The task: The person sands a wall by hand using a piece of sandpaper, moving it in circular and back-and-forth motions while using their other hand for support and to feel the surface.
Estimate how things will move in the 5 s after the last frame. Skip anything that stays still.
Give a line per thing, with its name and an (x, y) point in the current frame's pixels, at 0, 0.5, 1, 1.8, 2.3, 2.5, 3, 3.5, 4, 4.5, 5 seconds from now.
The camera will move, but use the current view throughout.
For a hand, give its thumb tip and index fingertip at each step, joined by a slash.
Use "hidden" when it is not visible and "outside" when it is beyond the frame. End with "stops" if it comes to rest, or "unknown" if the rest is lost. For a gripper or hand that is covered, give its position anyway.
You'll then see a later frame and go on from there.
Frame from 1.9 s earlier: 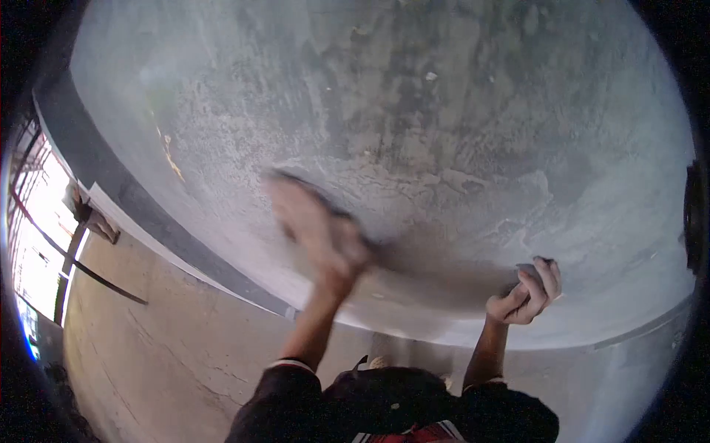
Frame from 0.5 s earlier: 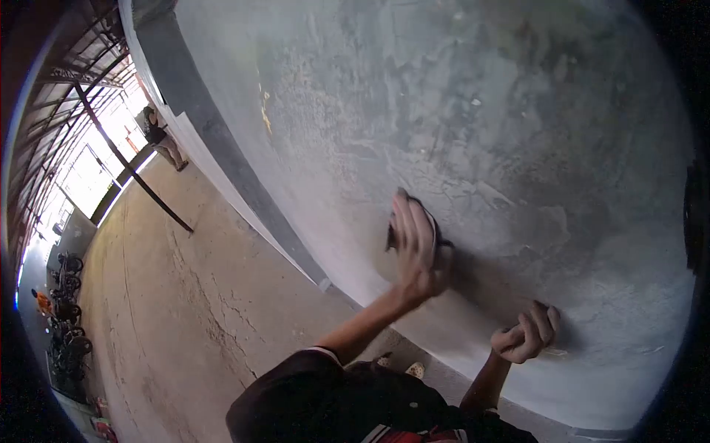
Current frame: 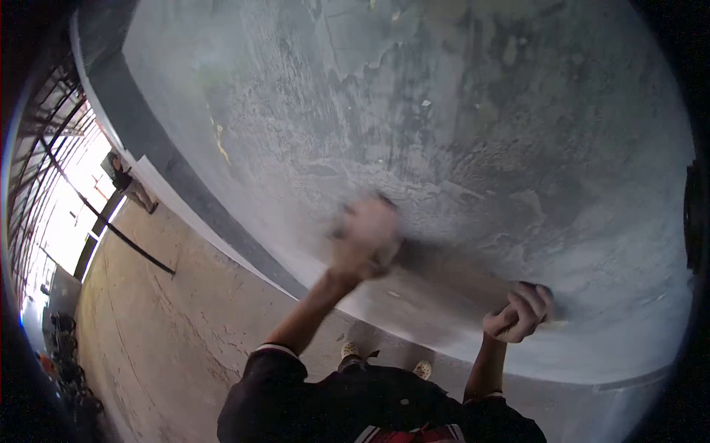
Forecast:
folded sheet of sandpaper: (369, 226) (263, 167) (249, 143) (259, 153) (330, 219) (255, 151) (325, 189) (344, 227) (247, 145) (346, 241) (335, 238)
left hand: (374, 228)/(356, 190) (309, 196)/(281, 159) (293, 174)/(259, 137) (299, 176)/(260, 141) (349, 220)/(333, 184) (303, 165)/(266, 128) (336, 202)/(332, 159) (341, 231)/(343, 193) (287, 177)/(268, 134) (361, 265)/(353, 224) (302, 255)/(310, 228)
right hand: (513, 310)/(513, 294) (387, 259)/(426, 247) (396, 263)/(424, 252) (382, 229)/(376, 204) (388, 238)/(380, 214) (382, 241)/(376, 220) (374, 244)/(368, 227) (382, 242)/(373, 227) (374, 246)/(373, 222) (303, 290)/(304, 286) (303, 252)/(335, 240)

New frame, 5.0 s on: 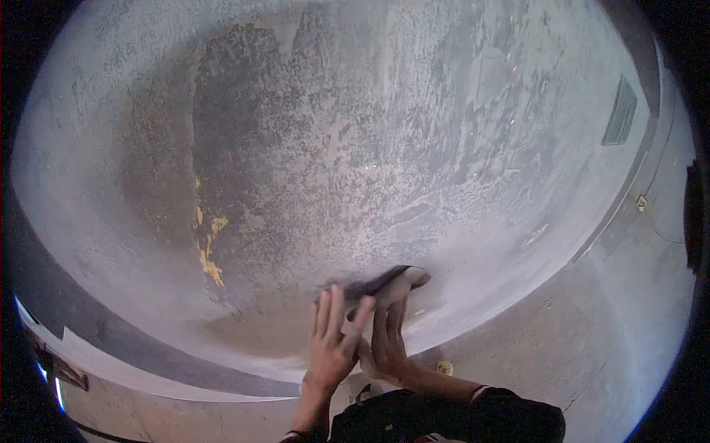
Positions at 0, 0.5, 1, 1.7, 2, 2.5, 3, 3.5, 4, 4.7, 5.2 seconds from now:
folded sheet of sandpaper: (388, 288) (441, 128) (463, 132) (486, 103) (453, 147) (525, 108) (511, 112) (450, 171) (508, 94) (434, 228) (503, 75)
left hand: (359, 330)/(362, 296) (343, 322)/(301, 302) (355, 313)/(309, 294) (364, 295)/(311, 285) (369, 296)/(316, 285) (377, 295)/(328, 284) (377, 297)/(328, 286) (383, 299)/(337, 288) (390, 294)/(344, 279) (388, 300)/(352, 281) (380, 314)/(353, 292)
right hand: (364, 325)/(388, 290) (389, 207)/(426, 147) (386, 254)/(390, 212) (443, 160)/(461, 119) (446, 194)/(457, 144) (492, 169)/(491, 144) (493, 169)/(521, 123) (466, 191)/(468, 154) (486, 178)/(494, 146) (469, 228)/(459, 203) (463, 209)/(444, 188)

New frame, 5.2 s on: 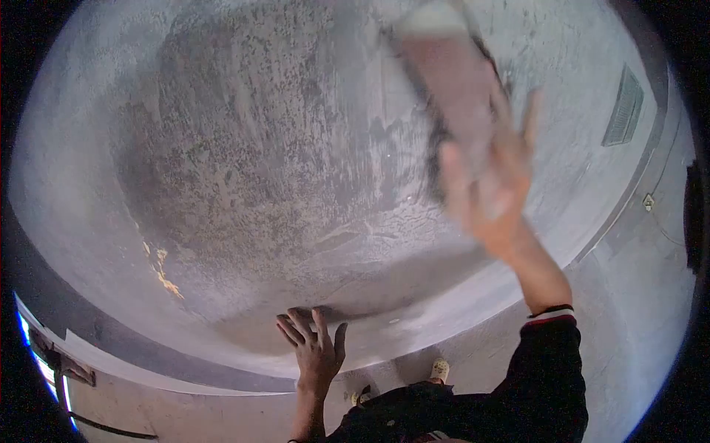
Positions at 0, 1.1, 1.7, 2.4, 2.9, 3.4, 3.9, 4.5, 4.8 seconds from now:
folded sheet of sandpaper: (451, 72) (346, 239) (374, 203) (385, 241) (455, 71) (401, 175) (417, 108) (403, 93) (375, 171)
left hand: (341, 327)/(311, 306) (346, 329)/(314, 311) (348, 327)/(316, 313) (350, 329)/(317, 310) (351, 330)/(318, 311) (350, 331)/(322, 316) (351, 335)/(324, 313) (352, 333)/(323, 320) (344, 333)/(310, 315)
right hand: (402, 236)/(373, 216) (399, 209)/(362, 186) (421, 203)/(401, 168) (442, 211)/(415, 183) (444, 163)/(439, 136) (452, 191)/(431, 173) (464, 151)/(451, 127) (450, 155)/(433, 114) (420, 201)/(410, 166)

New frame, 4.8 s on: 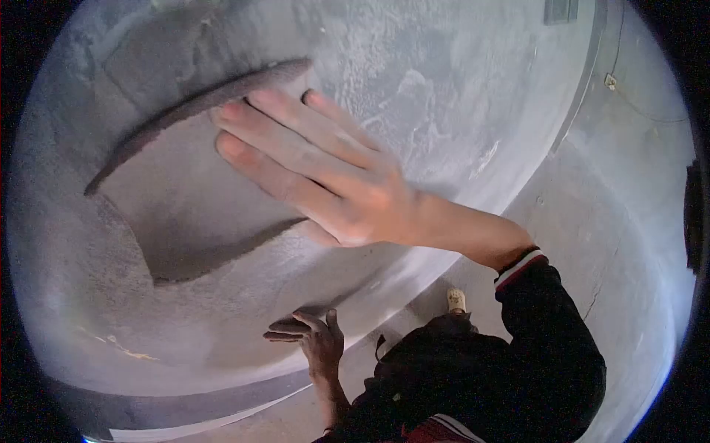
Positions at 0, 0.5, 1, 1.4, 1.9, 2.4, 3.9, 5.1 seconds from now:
folded sheet of sandpaper: (205, 177) (191, 174) (182, 150) (342, 21) (409, 126) (376, 60) (413, 46) (433, 64)
left hand: (329, 316)/(288, 313) (328, 318)/(318, 304) (311, 284)/(257, 294) (320, 274)/(259, 288) (340, 261)/(278, 266) (339, 285)/(295, 273) (355, 279)/(303, 275) (358, 269)/(309, 270)
right hand: (291, 177)/(242, 146) (244, 201)/(233, 169) (260, 195)/(162, 139) (389, 94)/(356, 75) (441, 122)/(409, 84) (415, 124)/(395, 93) (446, 94)/(433, 58) (459, 112)/(446, 55)

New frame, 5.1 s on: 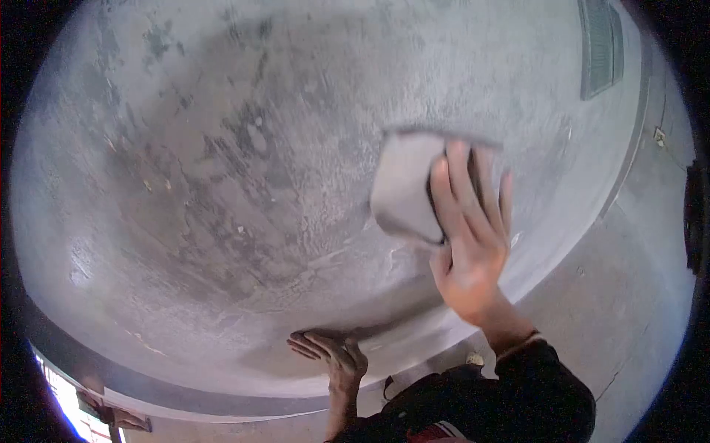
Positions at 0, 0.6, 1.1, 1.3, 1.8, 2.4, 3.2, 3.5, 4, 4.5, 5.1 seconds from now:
folded sheet of sandpaper: (424, 184) (295, 292) (405, 199) (300, 206) (182, 335) (390, 224) (282, 243) (249, 248) (316, 218) (234, 306) (280, 299)
left hand: (351, 337)/(306, 330) (343, 344)/(302, 336) (300, 360)/(263, 356) (303, 365)/(268, 358) (306, 373)/(279, 360) (303, 367)/(264, 362) (308, 370)/(269, 362) (301, 368)/(262, 365) (298, 364)/(258, 365) (304, 366)/(262, 366) (308, 365)/(259, 368)
right hand: (447, 233)/(434, 177) (339, 312)/(303, 278) (382, 236)/(410, 191) (294, 260)/(315, 214) (200, 350)/(177, 335) (370, 254)/(389, 219) (223, 348)/(202, 331) (270, 292)/(263, 266) (321, 271)/(324, 232) (262, 351)/(238, 328) (294, 315)/(265, 296)

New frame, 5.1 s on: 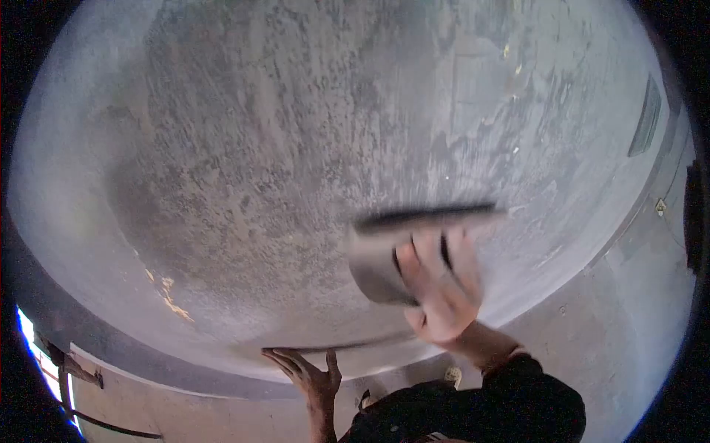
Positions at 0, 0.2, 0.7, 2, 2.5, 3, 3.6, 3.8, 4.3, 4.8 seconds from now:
folded sheet of sandpaper: (410, 253) (414, 252) (412, 153) (412, 181) (359, 169) (320, 290) (256, 290) (199, 244) (234, 327) (262, 339)
right hand: (414, 276)/(400, 244) (419, 275)/(401, 237) (414, 246)/(421, 182) (422, 248)/(402, 187) (370, 252)/(348, 200) (324, 309)/(301, 275) (276, 315)/(239, 282) (238, 305)/(191, 273) (259, 344)/(222, 321) (281, 369)/(271, 344)

